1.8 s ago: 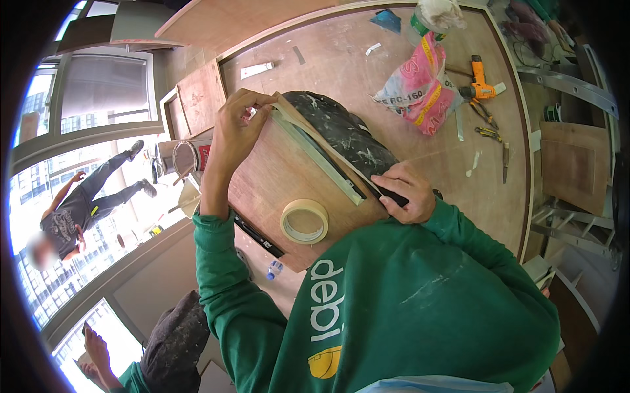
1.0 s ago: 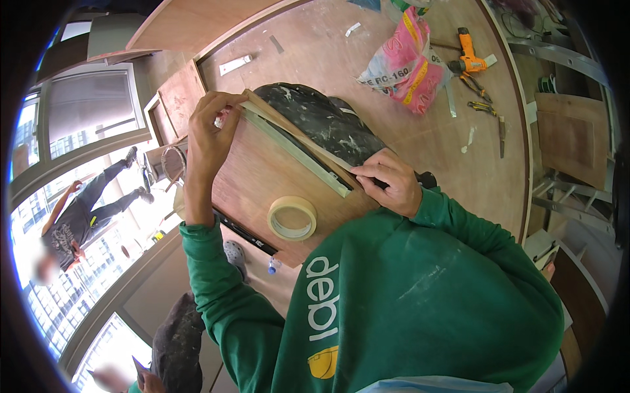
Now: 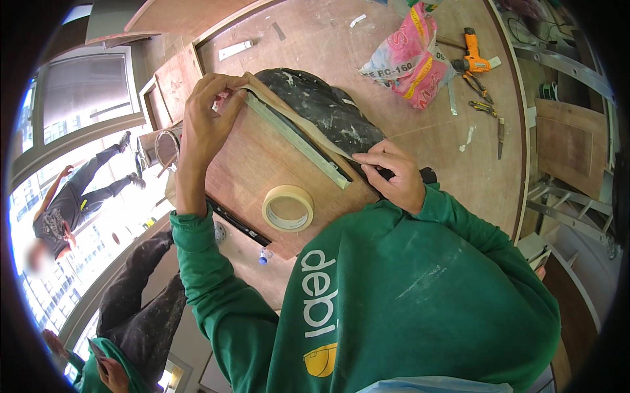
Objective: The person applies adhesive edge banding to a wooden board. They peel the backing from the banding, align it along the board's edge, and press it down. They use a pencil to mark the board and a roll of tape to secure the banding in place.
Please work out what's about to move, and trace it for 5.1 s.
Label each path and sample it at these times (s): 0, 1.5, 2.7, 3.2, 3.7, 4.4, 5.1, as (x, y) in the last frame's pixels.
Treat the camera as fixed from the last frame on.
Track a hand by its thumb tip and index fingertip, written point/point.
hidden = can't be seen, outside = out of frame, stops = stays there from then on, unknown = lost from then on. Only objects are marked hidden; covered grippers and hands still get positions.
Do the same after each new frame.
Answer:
strip of masking tape: (300, 120) (294, 125) (294, 133) stops
left hand: (241, 93)/(242, 80) (232, 98)/(240, 82) (335, 201)/(332, 193) (344, 194)/(334, 188) (329, 192)/(329, 174) (349, 193)/(341, 188) (348, 191)/(342, 190)
right hand: (365, 170)/(356, 156) (353, 189)/(341, 171) (356, 199)/(347, 174) (358, 193)/(358, 181) (359, 187)/(367, 189) (357, 194)/(362, 191) (370, 201)/(355, 188)

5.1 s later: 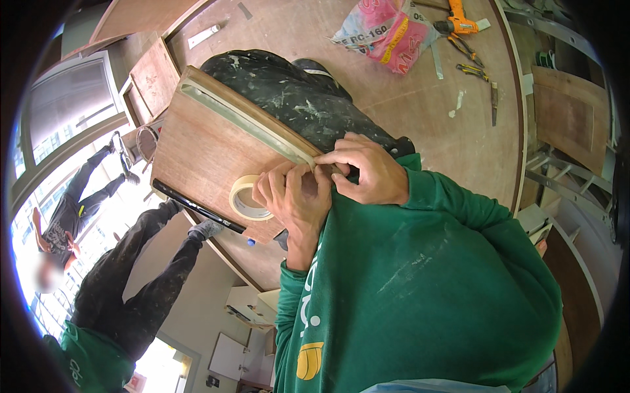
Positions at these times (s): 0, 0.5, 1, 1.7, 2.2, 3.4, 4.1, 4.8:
strip of masking tape: (250, 119) (251, 119) (248, 121) (248, 121) (247, 121) (257, 107) stops
left hand: (316, 168)/(308, 168) (314, 167)/(306, 171) (316, 167)/(310, 168) (315, 168)/(310, 172) (316, 170)/(307, 172) (315, 169)/(308, 166) (313, 168)/(310, 147) (311, 180)/(311, 162)
right hand: (338, 178)/(321, 165) (332, 162)/(324, 157) (325, 165)/(324, 159) (327, 171)/(319, 161) (333, 163)/(317, 159) (330, 158)/(322, 152) (330, 158)/(326, 153) (324, 159)/(327, 157)

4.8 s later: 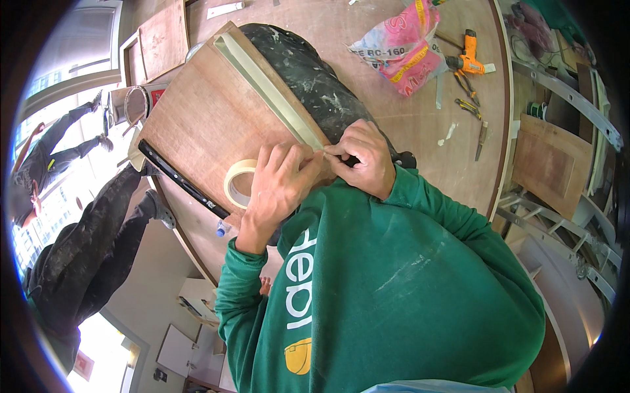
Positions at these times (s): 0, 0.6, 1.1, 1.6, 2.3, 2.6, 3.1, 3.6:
left hand: (313, 174)/(320, 155) (315, 165)/(319, 151) (312, 169)/(318, 154) (311, 160)/(312, 143) (224, 56)/(224, 41) (223, 49)/(223, 40) (224, 40)/(223, 48) (227, 47)/(226, 47)
right hand: (329, 156)/(335, 154) (327, 156)/(331, 153) (328, 153)/(333, 149) (318, 119)/(316, 107) (252, 39)/(241, 33) (247, 37)/(238, 33) (243, 38)/(238, 32) (242, 38)/(239, 34)

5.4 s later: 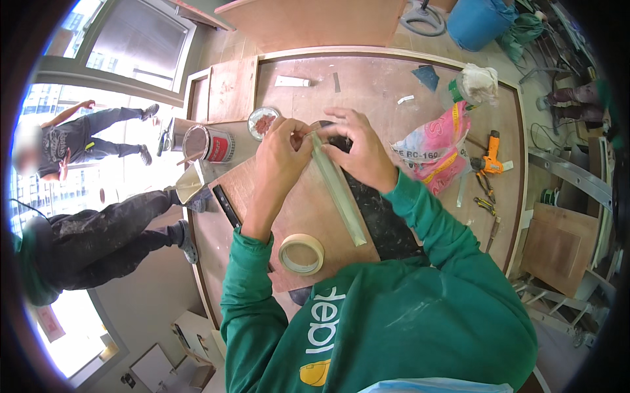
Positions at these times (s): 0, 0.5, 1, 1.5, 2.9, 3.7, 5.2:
left hand: (312, 136)/(307, 131) (307, 133)/(303, 128) (301, 134)/(298, 127) (304, 131)/(300, 125) (331, 177)/(336, 172) (325, 175)/(333, 174) (316, 129)/(312, 127)
right hand: (326, 146)/(322, 132) (346, 171)/(332, 155) (369, 234)/(349, 219) (361, 232)/(356, 224) (362, 240)/(364, 237) (360, 237)/(361, 234) (328, 193)/(327, 149)

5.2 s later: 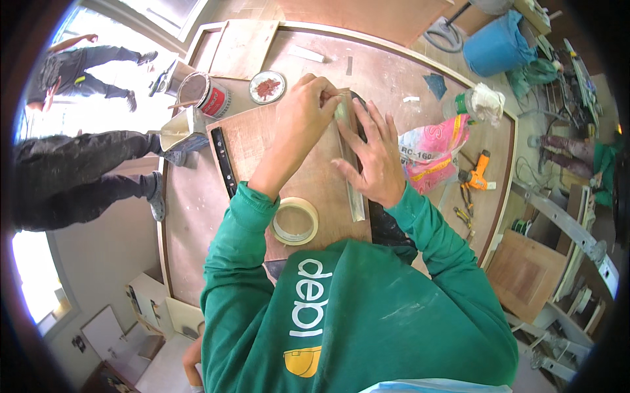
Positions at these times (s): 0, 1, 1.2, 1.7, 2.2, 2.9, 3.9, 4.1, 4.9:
wooden drawer panel with black rails: (300, 177) (300, 177) (300, 177) (300, 177) (300, 177) (300, 176) (314, 188) (314, 187) (307, 189)
strip of masking tape: (349, 162) (289, 138) stops
yellow pencil: hidden (270, 228) (260, 225) (231, 215) (322, 173) (397, 170) (338, 121) (323, 130) (314, 135)
left hand: (337, 99)/(332, 96) (246, 224)/(246, 228) (277, 227)/(277, 235) (233, 214)/(235, 216) (292, 166)/(298, 156) (286, 96)/(265, 104) (247, 206)/(269, 221) (247, 200)/(249, 205) (276, 158)/(268, 145)
right hand: (334, 166)/(342, 121) (395, 214)/(390, 195) (419, 185)/(416, 165) (411, 190)/(418, 170) (300, 210)/(295, 152) (354, 184)/(366, 157) (328, 121)/(318, 117) (306, 139)/(301, 132) (300, 137)/(303, 132)

